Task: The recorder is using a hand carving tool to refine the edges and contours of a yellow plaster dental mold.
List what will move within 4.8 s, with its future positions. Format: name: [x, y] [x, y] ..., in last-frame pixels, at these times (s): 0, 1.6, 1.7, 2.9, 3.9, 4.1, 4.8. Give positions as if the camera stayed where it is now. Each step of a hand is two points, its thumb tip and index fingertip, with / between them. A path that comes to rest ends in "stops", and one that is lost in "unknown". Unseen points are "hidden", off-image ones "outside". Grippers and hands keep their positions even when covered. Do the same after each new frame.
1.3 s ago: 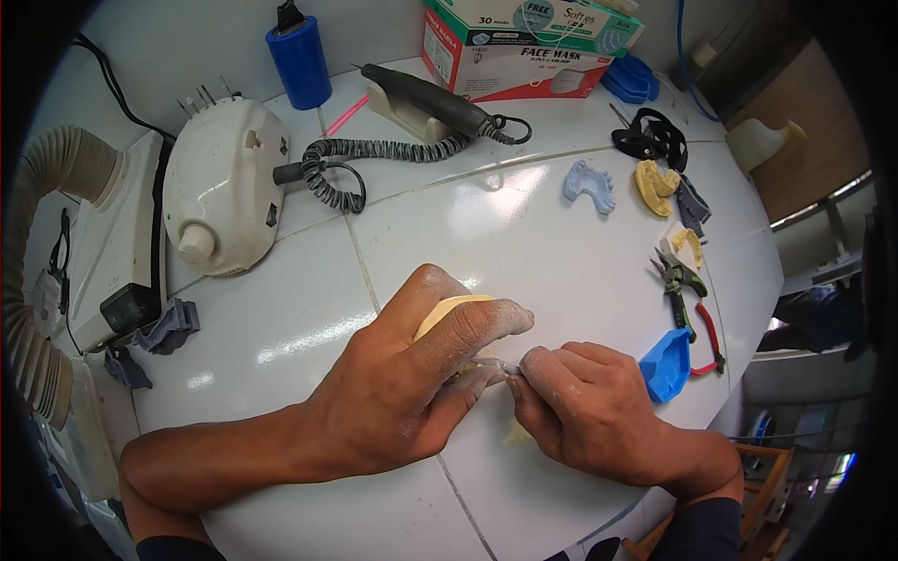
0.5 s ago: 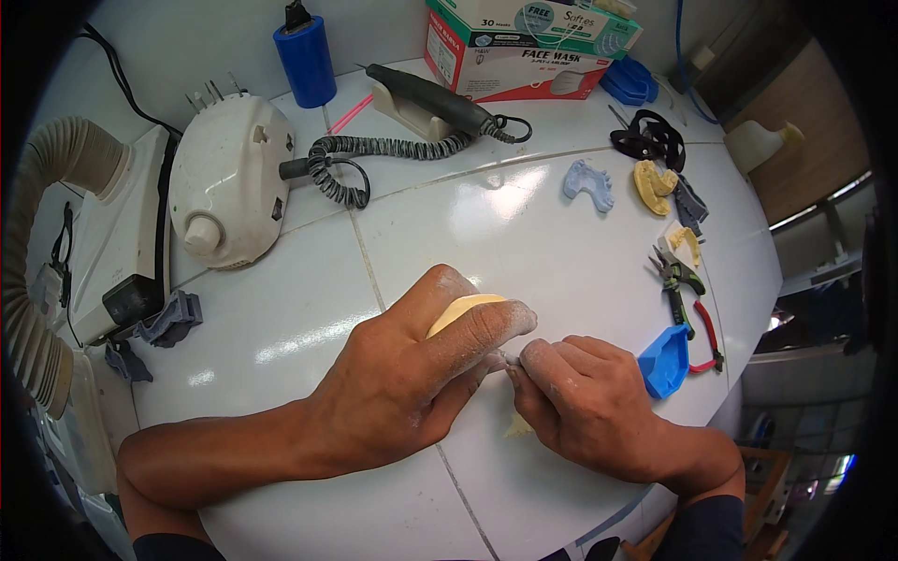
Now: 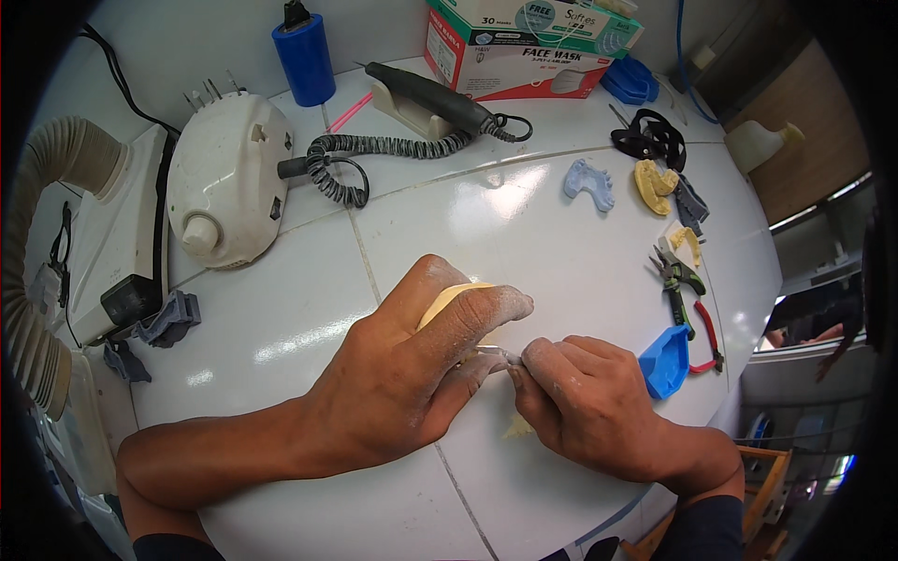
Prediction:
yellow plaster dental mold: [450, 303] [400, 266] [403, 267] [404, 312] [394, 293] [400, 245] [404, 244]
metal hand carving tool: [508, 358] [484, 241] [486, 238] [472, 349] [460, 320] [461, 277] [462, 278]
left hand: [493, 369]/[520, 305] [453, 322]/[419, 203] [456, 323]/[421, 204] [470, 384]/[428, 243] [453, 329]/[432, 243] [453, 278]/[428, 189] [456, 296]/[416, 178]
right hand: [524, 376]/[539, 378] [497, 273]/[504, 255] [493, 271]/[499, 252] [491, 365]/[514, 354] [475, 336]/[488, 325] [467, 295]/[475, 285] [476, 286]/[475, 290]

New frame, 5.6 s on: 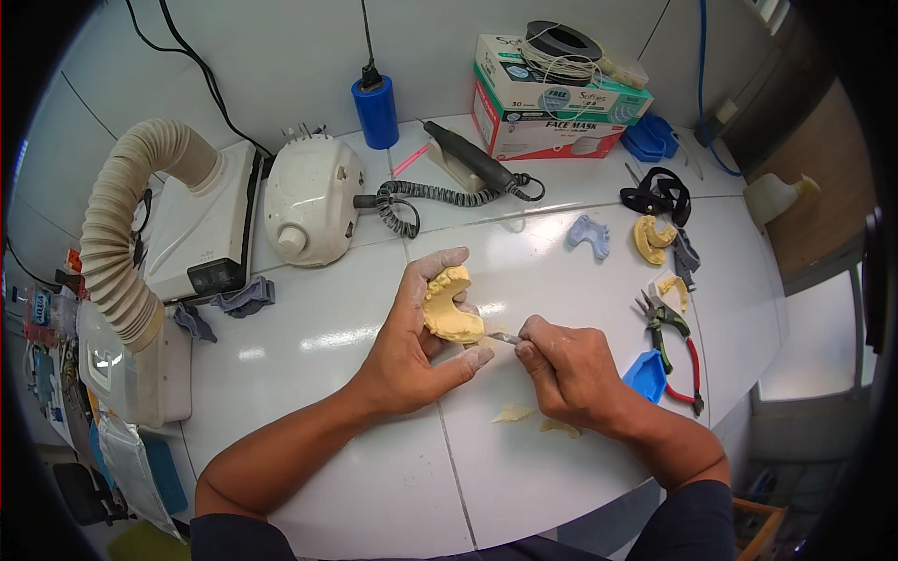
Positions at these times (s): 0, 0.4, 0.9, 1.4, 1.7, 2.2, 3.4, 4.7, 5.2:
yellow plaster dental mold: [446, 307] [450, 309] [450, 310] [448, 312] [447, 313] [442, 314] [442, 317] [449, 329] [447, 332]
metal hand carving tool: [507, 338] [502, 347] [498, 349] [500, 351] [498, 351] [497, 349] [495, 354] [494, 367] [493, 365]
left hand: [484, 358]/[461, 253] [490, 362]/[462, 252] [492, 363]/[462, 255] [488, 363]/[462, 258] [490, 362]/[461, 259] [487, 362]/[459, 264] [484, 368]/[463, 271] [482, 379]/[470, 284] [482, 377]/[471, 292]
right hand: [517, 346]/[532, 349] [512, 356]/[529, 355] [510, 360]/[527, 358] [506, 364]/[524, 359] [503, 365]/[520, 359] [502, 364]/[520, 358] [503, 367]/[519, 362] [503, 377]/[520, 373] [501, 376]/[518, 372]

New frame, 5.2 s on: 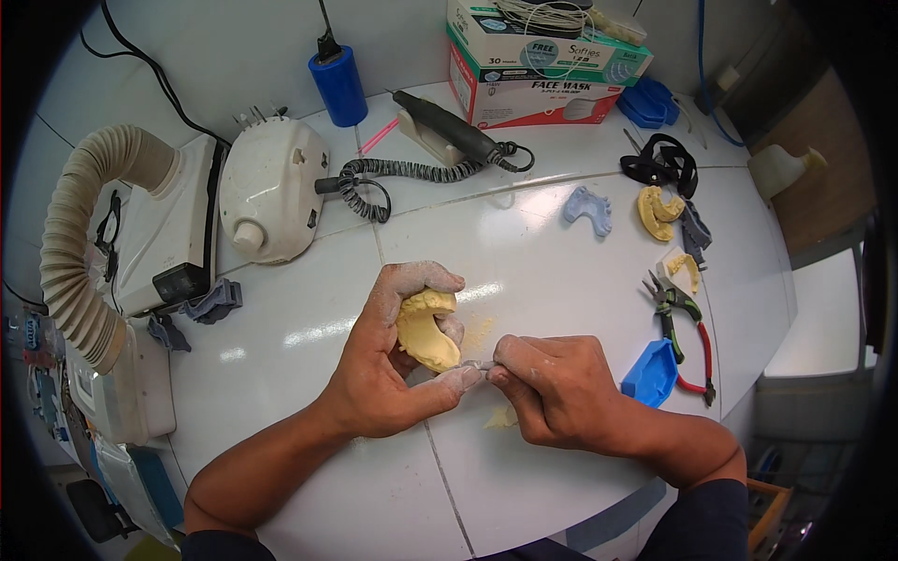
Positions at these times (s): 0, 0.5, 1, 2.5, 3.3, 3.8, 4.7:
left hand: [468, 380]/[449, 284] [472, 389]/[462, 293] [469, 386]/[462, 303] [467, 392]/[450, 297] [469, 391]/[457, 290] [467, 389]/[452, 279] [465, 375]/[461, 291]

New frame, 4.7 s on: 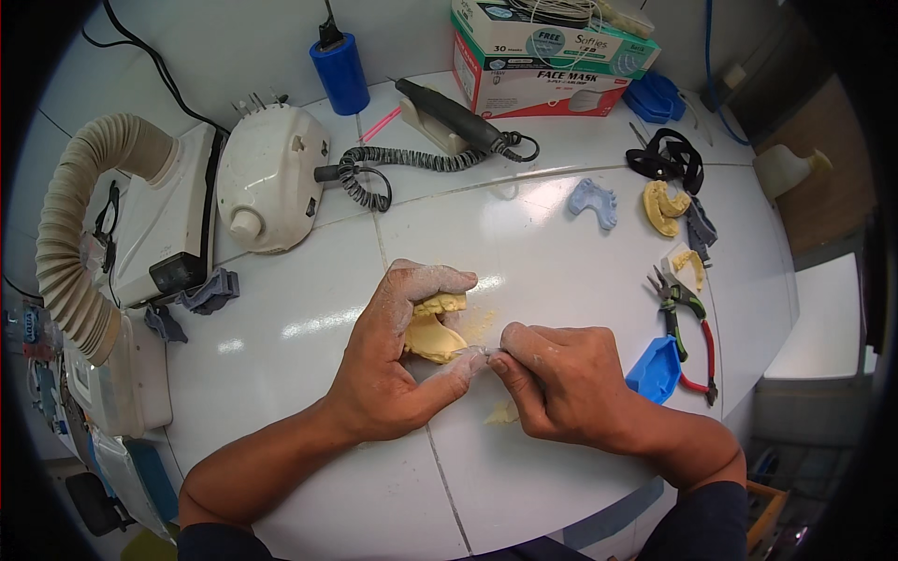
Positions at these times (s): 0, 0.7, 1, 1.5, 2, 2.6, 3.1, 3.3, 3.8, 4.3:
left hand: [466, 369]/[463, 283] [462, 367]/[468, 286] [463, 369]/[466, 283] [462, 368]/[465, 283] [468, 370]/[459, 280] [468, 372]/[459, 282] [469, 373]/[465, 289] [470, 369]/[465, 289] [468, 384]/[478, 301] [466, 386]/[472, 312]

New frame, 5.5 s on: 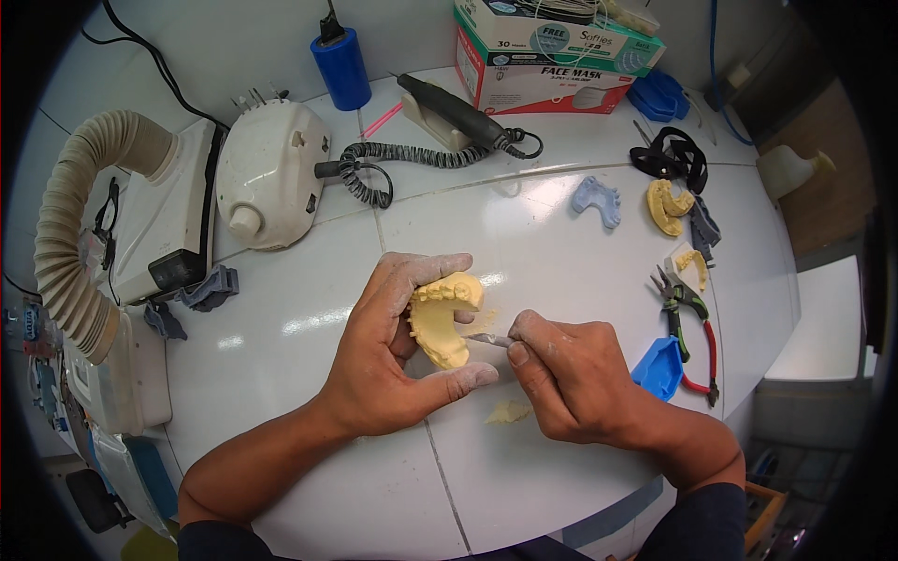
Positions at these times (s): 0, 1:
metal hand carving tool: [491, 339] [479, 360]
left hand: [487, 385]/[463, 257] [469, 378]/[466, 289]
right hand: [513, 356]/[523, 351] [497, 374]/[515, 366]

